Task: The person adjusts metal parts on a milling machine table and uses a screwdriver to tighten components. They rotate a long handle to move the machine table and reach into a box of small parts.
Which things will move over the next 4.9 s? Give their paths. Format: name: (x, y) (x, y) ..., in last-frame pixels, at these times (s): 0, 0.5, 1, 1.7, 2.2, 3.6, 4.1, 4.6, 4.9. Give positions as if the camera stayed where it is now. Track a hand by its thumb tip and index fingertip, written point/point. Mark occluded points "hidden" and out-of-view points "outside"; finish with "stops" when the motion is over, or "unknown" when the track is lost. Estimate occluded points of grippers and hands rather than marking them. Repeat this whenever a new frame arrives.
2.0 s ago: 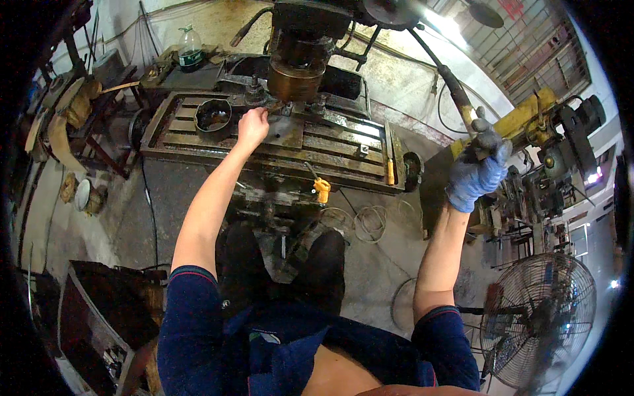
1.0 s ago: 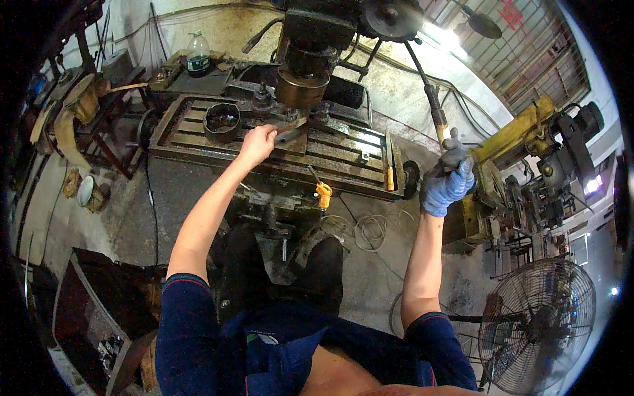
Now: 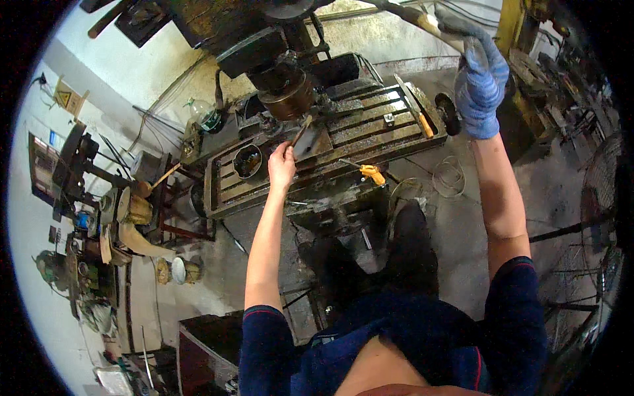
wooden-handled oil brush: (299, 133) (296, 127) (254, 152) (239, 166) stops
yellow air blow gun: (371, 173) (371, 173) (371, 173) (368, 172) (363, 160) (347, 242) (337, 239) (339, 253) (339, 253)
long feed lever with pipe handle: (416, 17) hidden hidden hidden hidden outside stops
small square metal block: (300, 126) (300, 126) (300, 126) (300, 126) (300, 126) (308, 236) (298, 234) (211, 356) outside
left hand: (289, 149)/(289, 144) (288, 141)/(287, 138) (251, 164)/(248, 158) (234, 183)/(224, 178) (251, 223)/(251, 223) (301, 221)/(303, 217) (293, 222)/(295, 219) (228, 342)/(221, 334) (216, 385)/(207, 382)
right hand: (464, 43)/(454, 22) outside unknown

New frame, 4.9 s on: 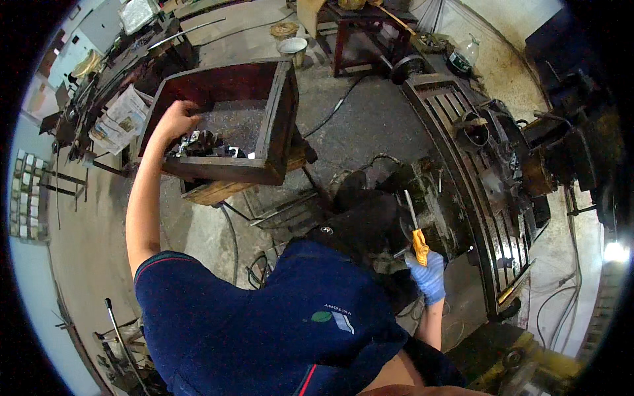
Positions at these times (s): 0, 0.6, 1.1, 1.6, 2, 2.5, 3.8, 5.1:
yellow air blow gun: (419, 245) (421, 254) (443, 242) (494, 244) (469, 251) stops
small square metal block: hidden (198, 112) (435, 153) (491, 175) (495, 176) (504, 183) (503, 180) hidden
left hand: (196, 118)/(195, 107) (202, 116)/(197, 107) (436, 150)/(433, 148) (489, 176)/(492, 173) (489, 178)/(492, 175) (499, 187)/(503, 182) (501, 181)/(501, 169) (492, 158)/(494, 151)
right hand: (406, 258)/(412, 259) (407, 265)/(412, 260) (431, 254)/(435, 258) (484, 247)/(484, 244) (466, 257)/(467, 260) (479, 308)/(480, 307) (579, 343)/(577, 331) (565, 331)/(559, 321)

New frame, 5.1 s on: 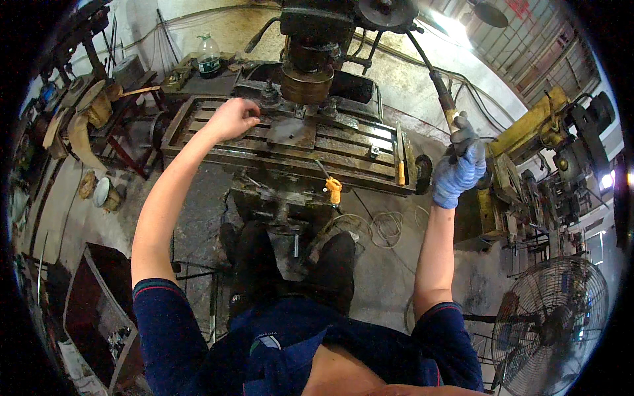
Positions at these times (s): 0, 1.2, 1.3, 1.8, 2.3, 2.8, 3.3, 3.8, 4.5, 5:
yellow air blow gun: (333, 188) (333, 188) (333, 188) (333, 188) (333, 188) (331, 186) (379, 180) (313, 133) (350, 180) (335, 186)
long feed lever with pipe handle: (445, 97) (460, 96) (460, 96) (498, 62) (503, 32) stops
small square metal block: hidden hidden hidden hidden hidden (69, 286) (220, 186) (217, 199) (282, 134) (289, 124)
left hand: (256, 122)/(254, 114) (90, 303)/(85, 295) (96, 307)/(91, 300) (124, 322)/(121, 312) (130, 316)/(125, 298) (64, 294)/(60, 276) (212, 196)/(219, 175) (216, 196)/(221, 191) (282, 141)/(281, 130) (286, 129)/(287, 122)
right hand: (475, 143)/(459, 142) (489, 134)/(484, 117) (490, 131)/(484, 114) (524, 77)/(523, 68) (459, 147)/(457, 132) (327, 196)/(328, 198) (360, 188)/(369, 179) (317, 146)/(331, 147) (349, 204)/(359, 205) (333, 194)/(341, 190)

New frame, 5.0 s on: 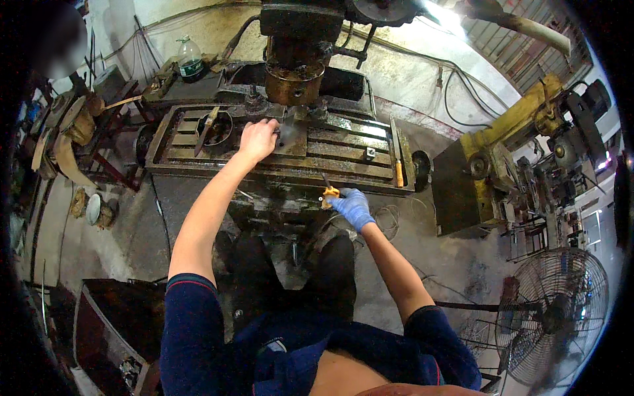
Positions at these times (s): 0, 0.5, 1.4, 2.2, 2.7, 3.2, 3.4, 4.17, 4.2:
wooden-handled oil brush: (206, 129) (206, 129) (206, 129) (206, 126) (256, 121) (274, 116) (276, 119) (281, 125) (280, 126)
long feed lever with pipe handle: (515, 23) (515, 23) (475, 88) (462, 86) (467, 92) (460, 96) (456, 97) (444, 100) (444, 101)
small square metal block: (277, 130) (289, 116) stops
left hand: (274, 135)/(274, 127) (289, 123)/(286, 115) (287, 121)/(278, 117) (204, 140)/(196, 123) (243, 128)/(246, 125) (264, 122)/(264, 117) (266, 125)/(266, 121) (266, 136)/(268, 131) (265, 137)/(268, 130)
right hand: (329, 200)/(337, 194) (400, 198)/(402, 193) (522, 136)/(506, 119) (504, 139)/(493, 121) (509, 140)/(491, 127) (500, 145)/(480, 132) (493, 152)/(476, 136) (475, 155)/(457, 146) (475, 154)/(457, 146)

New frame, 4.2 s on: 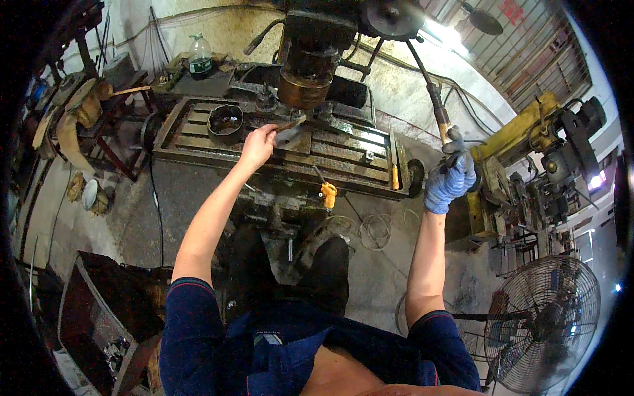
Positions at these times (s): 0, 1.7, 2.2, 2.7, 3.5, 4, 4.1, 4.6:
wooden-handled oil brush: (288, 125) (258, 112) (224, 119) stops
yellow air blow gun: (328, 193) (328, 193) (328, 193) (369, 178) (306, 168) (302, 232) (291, 231) (276, 244)
long feed lever with pipe handle: (439, 108) hidden (500, 34) stops
small square metal block: (295, 115) (295, 115) (295, 115) (295, 115) (214, 217) (253, 209) (246, 210) (80, 358)
left hand: (274, 133)/(276, 128) (240, 123)/(241, 118) (221, 141)/(217, 127) (193, 176)/(189, 168) (219, 218)/(222, 207) (251, 198)/(258, 195) (242, 205)/(249, 201) (84, 335)/(75, 322)
right hand: (465, 154)/(449, 148) (551, 47)/(534, 48) (330, 206)/(334, 203) (351, 189)/(361, 178) (310, 186)/(326, 185) (305, 249)/(321, 243) (297, 249)/(313, 245) (283, 264)/(288, 253)

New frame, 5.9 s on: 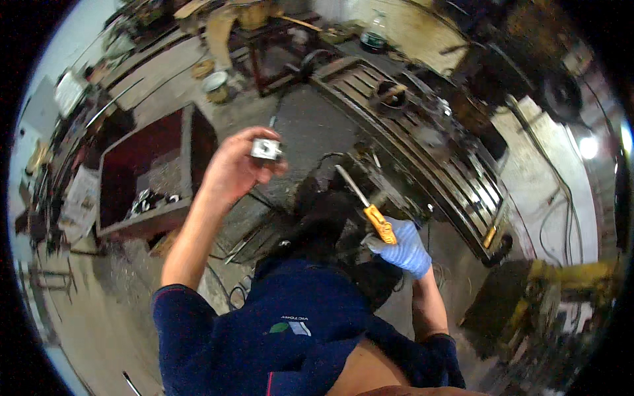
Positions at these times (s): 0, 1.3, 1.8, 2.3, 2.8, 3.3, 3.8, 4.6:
wooden-handled oil brush: (387, 94) (387, 94) (387, 94) (387, 94) (387, 94) (387, 94) (387, 94) (408, 102)
yellow air blow gun: (378, 223) (436, 209) stops
small square metal block: (266, 150) (434, 133) (443, 133) (443, 129) (443, 133) (442, 131) (441, 129) (448, 131)
left hand: (252, 145)/(275, 136) (427, 134)/(437, 128) (438, 136)/(442, 132) (439, 133)/(436, 123) (440, 135)/(436, 125) (439, 133)/(434, 124) (436, 130)/(433, 120) (391, 98)/(390, 98)
right hand: (368, 243)/(372, 226) (435, 235)/(438, 235) (448, 266)/(449, 262) (585, 224)/(591, 216) (593, 258)/(588, 247) (596, 239)/(591, 229) (590, 240)/(584, 229) (587, 247)/(581, 234)

